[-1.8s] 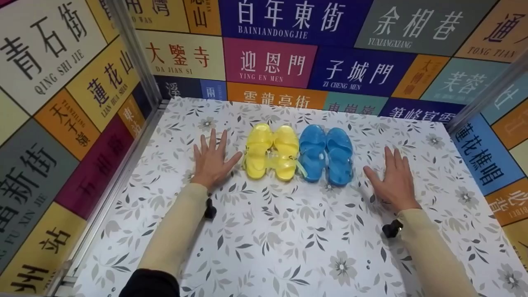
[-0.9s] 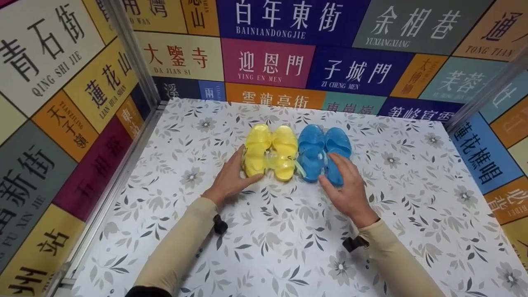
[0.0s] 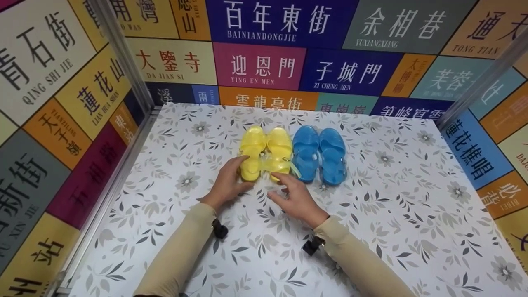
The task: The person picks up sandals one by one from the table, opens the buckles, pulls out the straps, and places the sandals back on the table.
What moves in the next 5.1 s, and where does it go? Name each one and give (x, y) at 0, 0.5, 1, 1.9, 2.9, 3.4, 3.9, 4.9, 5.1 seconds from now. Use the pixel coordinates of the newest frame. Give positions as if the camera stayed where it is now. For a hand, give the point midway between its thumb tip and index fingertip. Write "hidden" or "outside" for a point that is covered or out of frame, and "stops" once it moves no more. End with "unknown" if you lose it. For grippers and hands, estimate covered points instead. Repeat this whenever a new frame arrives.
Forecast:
yellow jelly sandal: (252, 153) (252, 153) (252, 154) (252, 155) (251, 158) (250, 161) (249, 166) (249, 175) (249, 176)
left hand: (256, 166) (254, 166) (252, 165) (253, 166) (253, 172) (251, 175) (251, 180) (249, 192) (249, 195)
right hand: (274, 179) (267, 177) (263, 172) (261, 168) (261, 172) (262, 174) (260, 177) (260, 189) (260, 192)

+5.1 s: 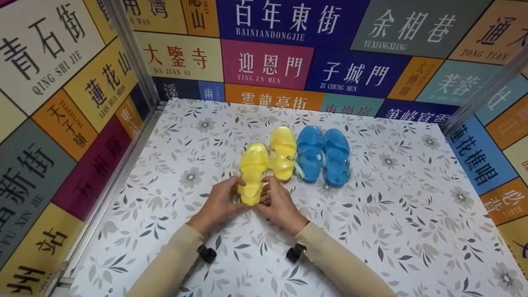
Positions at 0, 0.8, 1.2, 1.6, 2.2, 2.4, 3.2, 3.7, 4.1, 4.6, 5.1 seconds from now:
left hand: (252, 192) (250, 172) (252, 173) (250, 173) (248, 175) stops
right hand: (263, 190) (270, 180) (260, 169) (248, 170) (248, 173) (249, 173) (248, 174) stops

